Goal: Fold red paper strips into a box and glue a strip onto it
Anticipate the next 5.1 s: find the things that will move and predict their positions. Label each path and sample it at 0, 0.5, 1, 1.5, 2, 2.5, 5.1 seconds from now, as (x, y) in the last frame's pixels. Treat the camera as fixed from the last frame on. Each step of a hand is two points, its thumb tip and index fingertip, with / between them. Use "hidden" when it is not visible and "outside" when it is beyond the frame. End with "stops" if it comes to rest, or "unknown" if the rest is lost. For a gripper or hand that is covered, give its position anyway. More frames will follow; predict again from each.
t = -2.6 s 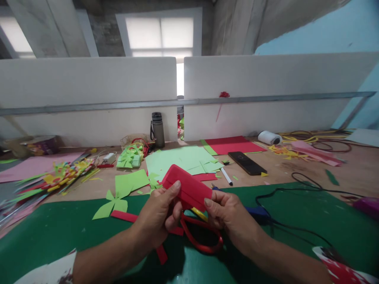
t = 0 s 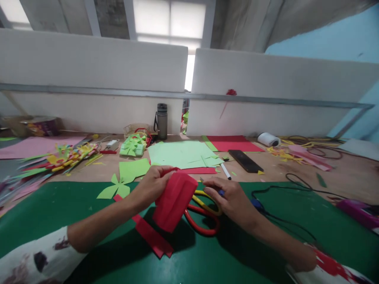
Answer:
folded red paper box: (175, 201) (185, 220) (178, 217) (177, 196) (176, 201) (157, 205) (159, 219)
blue hot glue gun: (252, 203) (252, 203) (252, 203) (237, 204) (249, 177) (202, 167) hidden
left hand: (183, 174)/(186, 179) (191, 192)/(192, 199) (191, 190)/(192, 194) (179, 179)/(184, 182) (178, 183)/(184, 188) (163, 180)/(165, 179) (159, 194)/(163, 199)
right hand: (203, 187)/(200, 189) (195, 190)/(197, 200) (213, 187)/(212, 192) (251, 216)/(239, 199) (242, 187)/(241, 187) (198, 188)/(203, 192) unknown

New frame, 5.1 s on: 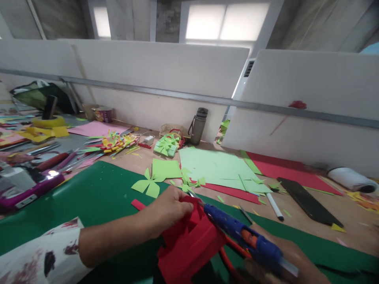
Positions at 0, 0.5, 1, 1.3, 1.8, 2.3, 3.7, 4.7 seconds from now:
folded red paper box: (191, 243) (190, 243) (191, 241) (189, 239) (187, 217) (180, 195) (204, 244) (222, 249)
blue hot glue gun: hidden hidden (252, 231) (293, 218) (289, 222) (294, 232) (316, 248) (316, 248)
long red paper strip: (139, 205) (139, 205) (139, 205) (139, 205) (139, 205) (139, 205) (244, 169) (304, 196)
left hand: (193, 212)/(197, 220) (192, 211)/(196, 219) (195, 209)/(198, 218) (199, 204)/(198, 207) (196, 195)/(192, 192) (187, 178)/(184, 178) (216, 211)/(215, 213) (235, 218)/(237, 228)

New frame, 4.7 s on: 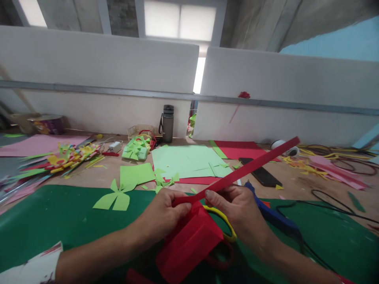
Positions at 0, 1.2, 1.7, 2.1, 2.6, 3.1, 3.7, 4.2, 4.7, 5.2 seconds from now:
long red paper strip: (243, 171) (243, 169) (241, 169) (244, 169) (245, 169) (244, 173) (249, 174) (253, 176) (250, 174) (216, 166)
left hand: (199, 206)/(202, 214) (197, 208)/(201, 210) (196, 209)/(200, 211) (198, 207)/(201, 212) (198, 208)/(200, 214) (198, 209)/(199, 213) (195, 212)/(199, 215) (194, 212)/(200, 217) (192, 211)/(199, 217) (192, 207)/(201, 211)
right hand: (203, 191)/(199, 192) (200, 193)/(197, 196) (199, 194)/(196, 198) (199, 195)/(196, 200) (198, 197)/(196, 203) (195, 206)/(190, 205) (197, 206)/(194, 210) (198, 209)/(196, 213) (198, 211)/(191, 210) (198, 200)/(203, 204)

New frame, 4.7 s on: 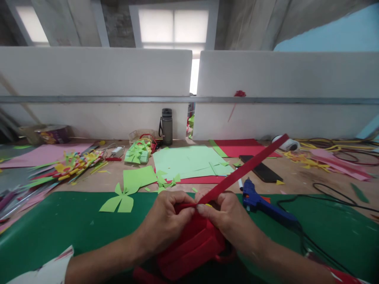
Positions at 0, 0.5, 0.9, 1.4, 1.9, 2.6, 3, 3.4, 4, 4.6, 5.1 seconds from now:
folded red paper box: (191, 243) (194, 235) (195, 232) (194, 231) (192, 233) (193, 230) (194, 229) (196, 227) (196, 229) (194, 233) (186, 211)
long red paper strip: (243, 170) (210, 164) (198, 167) (182, 183) (180, 188) hidden hidden hidden hidden hidden (172, 190)
left hand: (192, 208)/(199, 214) (192, 205)/(200, 208) (192, 204)/(200, 205) (190, 205)/(200, 207) (190, 205)/(198, 209) (193, 204)/(200, 211) (189, 204)/(200, 209) (187, 203)/(197, 210) (187, 207)/(199, 213) (187, 209)/(200, 218) (183, 195)/(189, 183)
right hand: (198, 208)/(191, 208) (196, 197)/(202, 201) (205, 197)/(200, 199) (202, 203)/(196, 208) (203, 202)/(196, 212) (203, 202)/(201, 215) (206, 204)/(199, 213) (207, 205)/(200, 214) (210, 209)/(200, 217) (209, 215)/(203, 224) (208, 198)/(206, 209)

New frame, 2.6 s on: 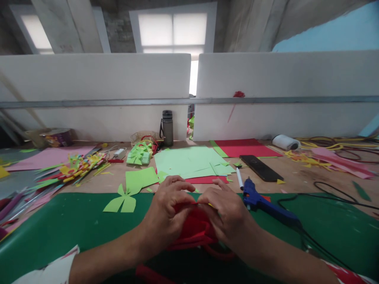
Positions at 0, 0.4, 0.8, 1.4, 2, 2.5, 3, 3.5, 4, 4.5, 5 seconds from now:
folded red paper box: (193, 227) (194, 226) (196, 224) (196, 226) (194, 230) (187, 209) (185, 196) (206, 166) (191, 186) (189, 192) (188, 192)
long red paper strip: hidden hidden hidden hidden hidden (173, 189) (170, 181) (176, 151) (164, 153) (159, 160) (154, 168)
left hand: (193, 202)/(200, 209) (189, 202)/(200, 207) (188, 202)/(197, 208) (187, 205)/(199, 211) (188, 208)/(200, 215) (183, 194)/(189, 183) (164, 162)/(156, 184) (169, 163)/(167, 177) (172, 165)/(183, 169) (181, 174)/(182, 176) (179, 175)/(175, 177)
right hand: (203, 200)/(201, 213) (205, 202)/(200, 211) (207, 203)/(200, 212) (209, 207)/(201, 215) (209, 213)/(203, 222) (208, 196)/(206, 207) (204, 186)/(208, 195) (214, 170)/(212, 172) (209, 181)/(208, 187) (203, 189)/(203, 193) (204, 188)/(205, 194)

